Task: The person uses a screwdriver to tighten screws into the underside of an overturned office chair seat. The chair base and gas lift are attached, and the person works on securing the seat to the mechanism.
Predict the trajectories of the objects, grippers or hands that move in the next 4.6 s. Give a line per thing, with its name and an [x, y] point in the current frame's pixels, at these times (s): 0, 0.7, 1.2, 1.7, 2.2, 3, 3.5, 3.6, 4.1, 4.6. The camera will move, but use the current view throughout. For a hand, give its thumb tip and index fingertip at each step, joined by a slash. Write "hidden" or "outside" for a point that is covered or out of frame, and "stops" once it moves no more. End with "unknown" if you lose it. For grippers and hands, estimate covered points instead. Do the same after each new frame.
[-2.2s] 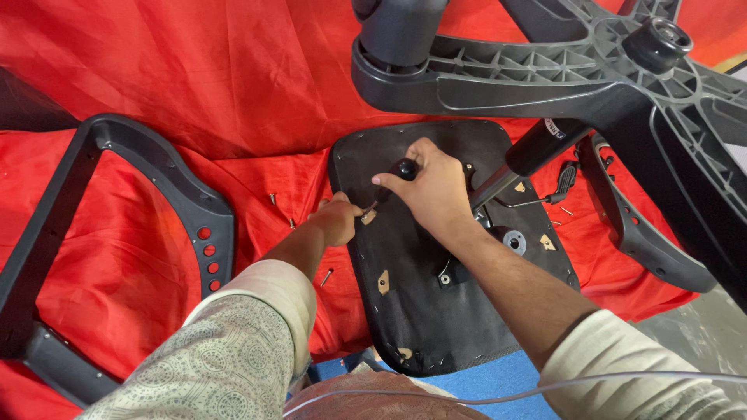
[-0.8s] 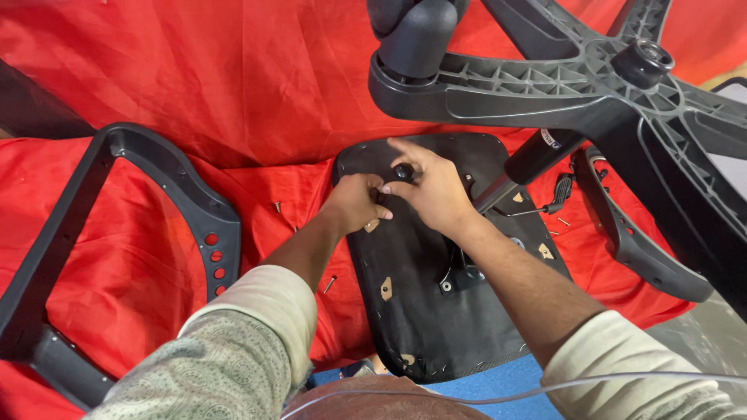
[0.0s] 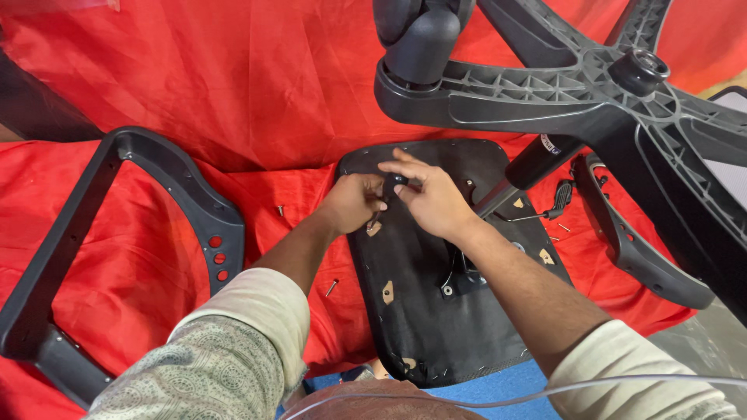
left hand: [386, 207]/[390, 201] [387, 210]/[380, 203] [387, 211]/[379, 202] [388, 210]/[380, 201] [385, 216]/[382, 216] [387, 215]/[384, 211] [388, 211]/[384, 210] [389, 215]/[382, 209] [387, 215]/[386, 205] [388, 213]/[389, 204]
right hand: [392, 189]/[379, 164] [388, 196]/[385, 172] [389, 195]/[384, 172] [387, 194]/[383, 172] [383, 200]/[366, 185] [378, 198]/[372, 169] [381, 193]/[381, 167] [385, 193]/[383, 161] [393, 190]/[385, 164] [391, 195]/[384, 170]

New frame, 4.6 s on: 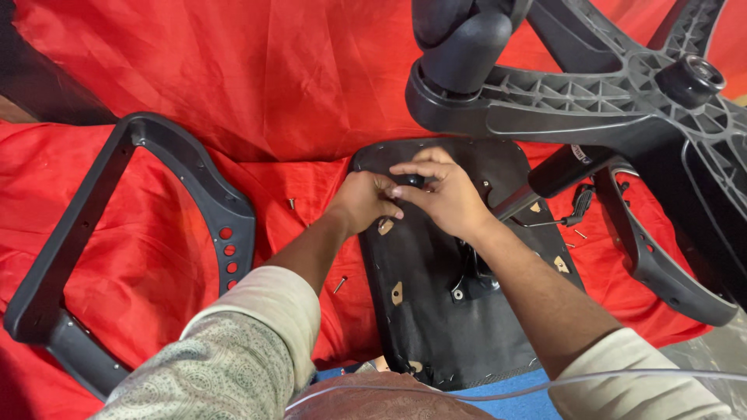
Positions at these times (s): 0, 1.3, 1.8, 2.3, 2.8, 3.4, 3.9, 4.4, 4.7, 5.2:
black-handled screwdriver: [411, 181] [410, 189] [396, 192] [417, 184] [414, 186] [401, 186] [400, 183] [399, 185] [402, 188] [402, 178]
left hand: [396, 212]/[396, 203] [398, 222]/[397, 209] [394, 221]/[392, 219] [356, 239]/[371, 224] [358, 234]/[375, 224] [354, 239]/[379, 221] [354, 240]/[379, 224] [353, 239]/[377, 222] [384, 214]/[396, 194] [390, 212]/[385, 211]
right hand: [399, 194]/[393, 168] [400, 197]/[396, 173] [394, 205]/[390, 171] [408, 193]/[413, 163] [414, 193]/[419, 167] [390, 194]/[397, 172] [390, 197]/[392, 169] [390, 196]/[392, 174] [398, 204]/[393, 182] [399, 189]/[391, 166]

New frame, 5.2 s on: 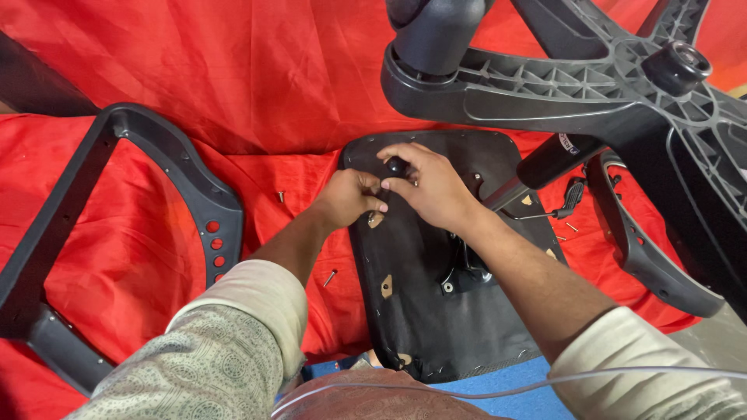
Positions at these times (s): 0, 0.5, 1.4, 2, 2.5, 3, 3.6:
black-handled screwdriver: [392, 174] [405, 171] [409, 178] [401, 176] [396, 173] stops
left hand: [381, 208]/[376, 207] [391, 193]/[394, 191] [398, 206]/[394, 195] [393, 201]/[395, 197] [389, 195]/[394, 190] [392, 194]/[398, 181] [391, 200]/[394, 188]
right hand: [389, 184]/[380, 161] [401, 183]/[392, 156] [401, 192]/[402, 156] [397, 189]/[385, 153] [398, 181]/[381, 160] stops

